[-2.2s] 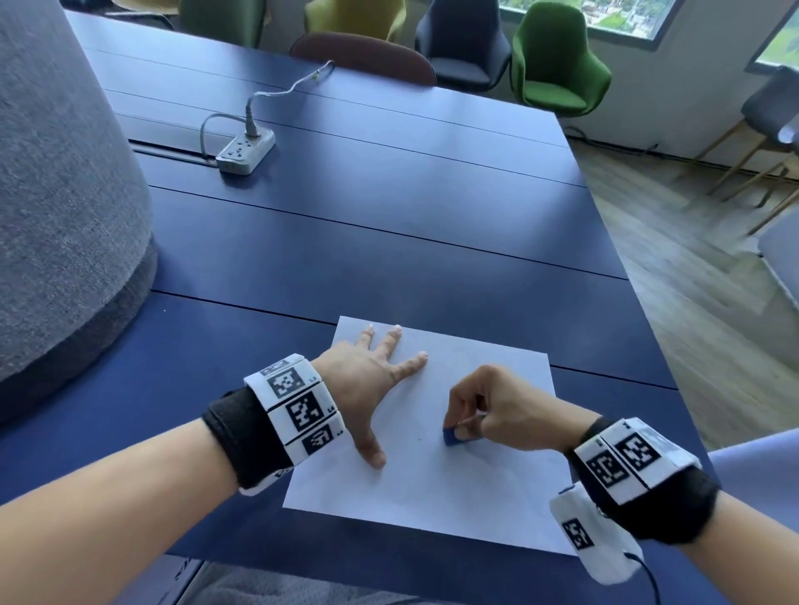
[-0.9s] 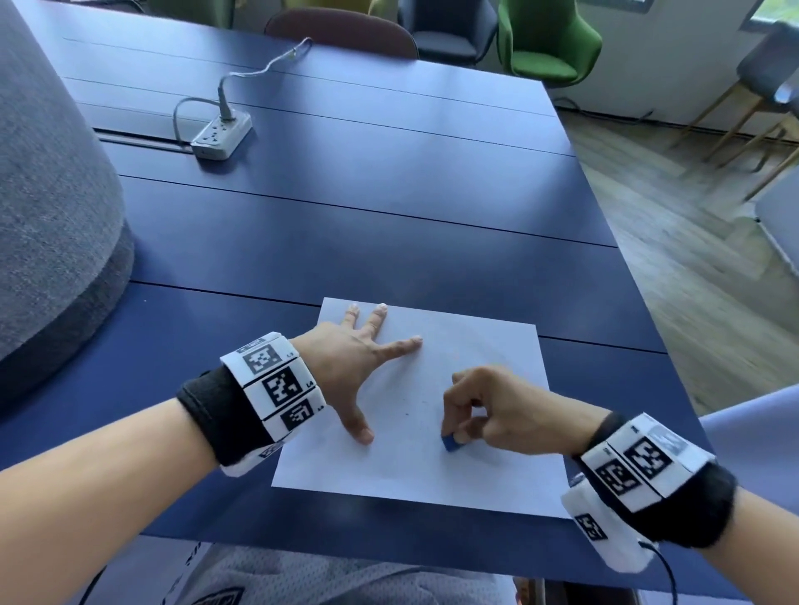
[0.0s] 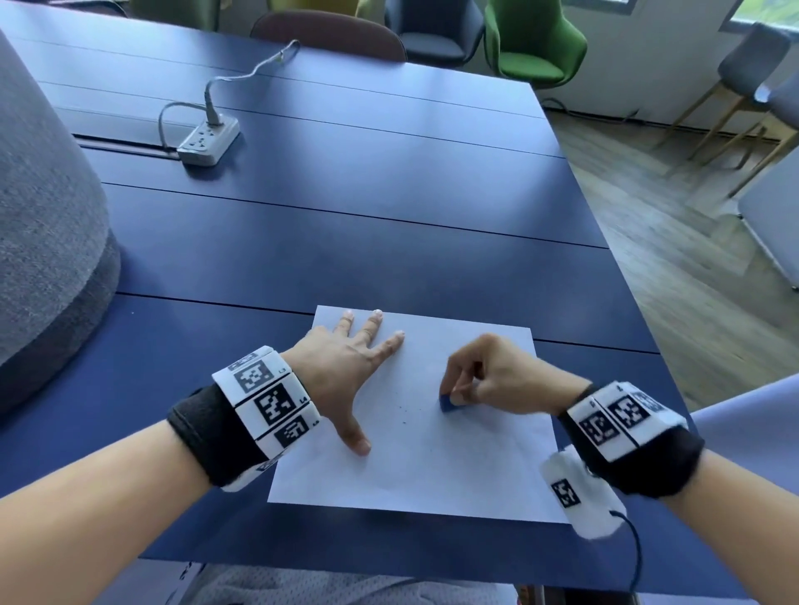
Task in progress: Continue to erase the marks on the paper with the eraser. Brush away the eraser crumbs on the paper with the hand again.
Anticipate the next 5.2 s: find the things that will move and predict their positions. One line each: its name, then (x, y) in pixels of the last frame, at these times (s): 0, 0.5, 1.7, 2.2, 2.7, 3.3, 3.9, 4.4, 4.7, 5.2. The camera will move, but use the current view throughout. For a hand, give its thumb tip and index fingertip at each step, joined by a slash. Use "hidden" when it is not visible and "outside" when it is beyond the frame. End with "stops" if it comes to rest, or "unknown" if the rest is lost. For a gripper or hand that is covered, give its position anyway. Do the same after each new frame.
small blue eraser: (447, 403) (440, 334) (427, 353) (429, 389) (426, 384) (462, 425) (513, 461) (526, 465) stops
left hand: (362, 452)/(403, 327) (361, 451)/(403, 327) (355, 459)/(417, 327) (356, 457)/(418, 327) (358, 454)/(419, 326) (359, 457)/(416, 327) (373, 453)/(409, 351) (510, 500)/(474, 454) (405, 445)/(357, 375) (385, 487)/(340, 393)
right hand: (461, 401)/(446, 402) (446, 331)/(438, 331) (437, 349)/(424, 350) (438, 383)/(426, 384) (437, 381)/(425, 383) (470, 425)/(460, 420) (519, 466)/(507, 473) (524, 471)/(514, 469) (525, 470)/(520, 480) (527, 469)/(521, 479)

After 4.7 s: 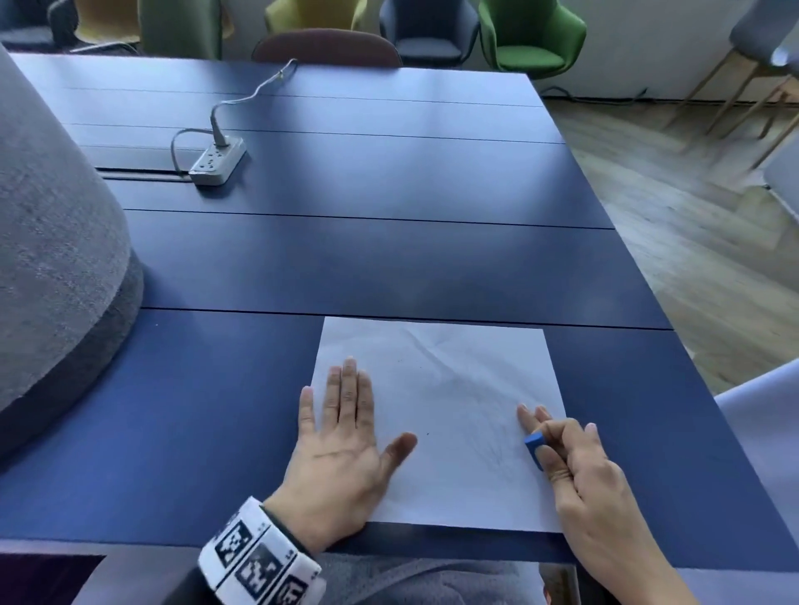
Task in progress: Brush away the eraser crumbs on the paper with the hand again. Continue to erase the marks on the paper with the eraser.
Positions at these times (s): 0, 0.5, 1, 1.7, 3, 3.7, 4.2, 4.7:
small blue eraser: (536, 447) (537, 445) (535, 444) (535, 445) (534, 444) (530, 440) (516, 402) (483, 339)
left hand: (414, 431)/(367, 370) (394, 469)/(350, 387) (355, 461)/(321, 384) (457, 411)/(440, 348) (405, 386)/(377, 333) (421, 363)/(429, 315) (409, 357)/(476, 322) (411, 355)/(478, 326)
right hand: (536, 450)/(529, 459) (537, 449)/(530, 458) (534, 449)/(526, 457) (532, 450)/(529, 458) (533, 453)/(527, 463) (529, 451)/(526, 457) (516, 407)/(515, 412) (489, 341)/(485, 334)

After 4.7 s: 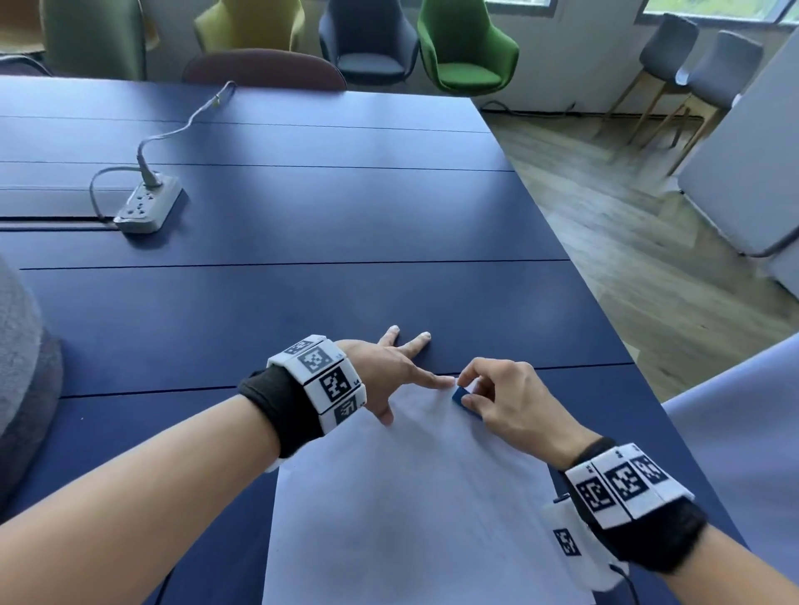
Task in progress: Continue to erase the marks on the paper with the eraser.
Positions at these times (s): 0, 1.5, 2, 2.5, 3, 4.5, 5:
small blue eraser: (461, 397) (451, 401) (435, 419) (461, 389) (450, 458) (452, 397) (461, 466)
right hand: (467, 399)/(462, 391) (450, 402)/(455, 404) (439, 421)/(441, 421) (472, 400)/(466, 397) (462, 457)/(453, 458) (461, 401)/(452, 398) (473, 462)/(466, 465)

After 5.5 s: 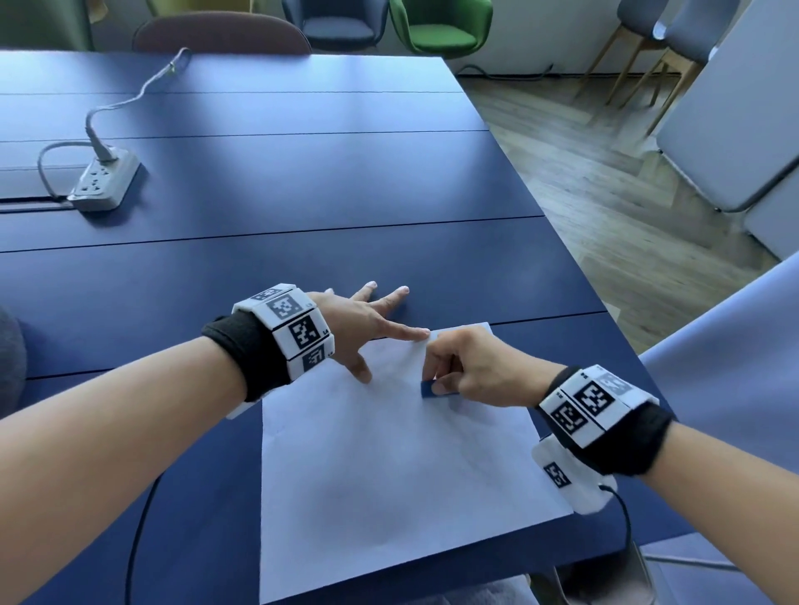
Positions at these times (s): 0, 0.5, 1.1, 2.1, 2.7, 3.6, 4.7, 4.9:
small blue eraser: (429, 388) (425, 385) (424, 427) (436, 440) (464, 467) (484, 486) (442, 406) (449, 442)
left hand: (367, 379)/(426, 332) (394, 469)/(425, 361) (395, 467)/(427, 352) (396, 471)/(434, 359) (395, 470)/(424, 354) (397, 473)/(427, 352) (394, 471)/(416, 346) (392, 472)/(414, 345)
right hand: (439, 389)/(431, 386) (436, 384)/(433, 383) (439, 423)/(429, 429) (459, 434)/(443, 445) (478, 451)/(464, 460) (499, 473)/(485, 482) (456, 402)/(441, 406) (463, 433)/(449, 437)

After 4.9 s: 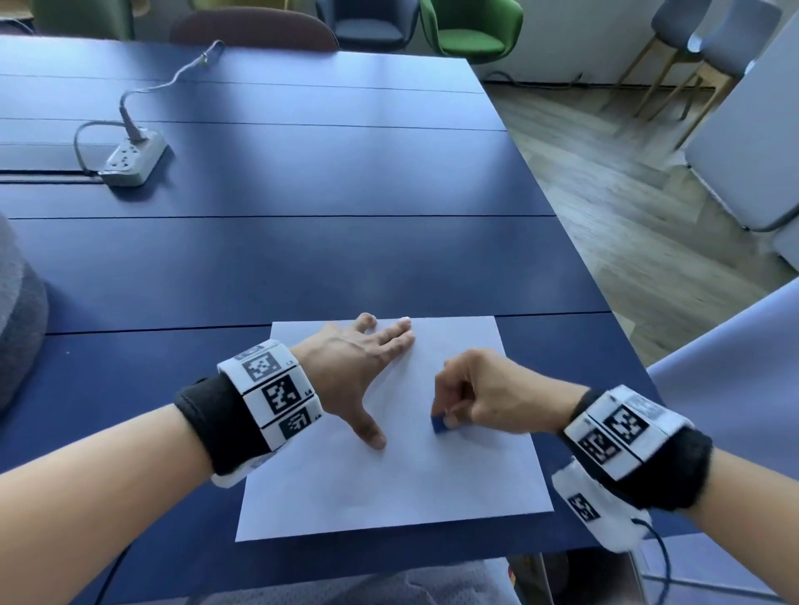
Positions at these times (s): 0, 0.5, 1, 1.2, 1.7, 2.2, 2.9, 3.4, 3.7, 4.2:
small blue eraser: (439, 424) (436, 428) (437, 326) (426, 353) (425, 348) (424, 384) (445, 353) (455, 333) (473, 322) (459, 320)
left hand: (382, 448)/(413, 330) (383, 445)/(417, 330) (381, 446)/(417, 326) (381, 447)/(415, 324) (382, 446)/(416, 324) (383, 448)/(417, 327) (382, 448)/(417, 327) (380, 447)/(418, 324) (391, 426)/(414, 320) (402, 374)/(459, 310)
right hand: (454, 417)/(440, 420) (454, 421)/(435, 425) (441, 327)/(437, 324) (434, 352)/(428, 352) (436, 347)/(428, 346) (438, 381)/(425, 380) (451, 355)/(445, 351) (462, 331)/(458, 330) (475, 318)/(474, 314) (463, 321)/(459, 318)

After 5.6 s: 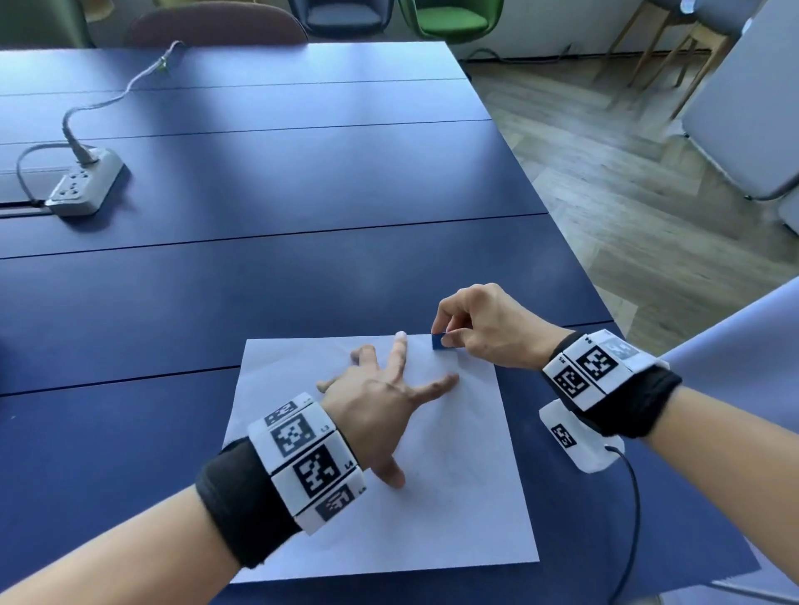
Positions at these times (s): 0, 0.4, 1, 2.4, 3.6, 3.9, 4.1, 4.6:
small blue eraser: (439, 341) (441, 357) (439, 357) (453, 372) (481, 403) (457, 390) (449, 363) (445, 377)
left hand: (397, 479)/(457, 372) (398, 482)/(464, 373) (399, 482)/(461, 369) (396, 483)/(434, 350) (396, 486)/(432, 350) stops
right hand: (446, 341)/(438, 342) (447, 349)/(437, 352) (449, 348)/(435, 353) (464, 364)/(450, 369) (491, 394)/(479, 400) (468, 379)/(455, 383) (456, 361)/(447, 360) (450, 374)/(445, 375)

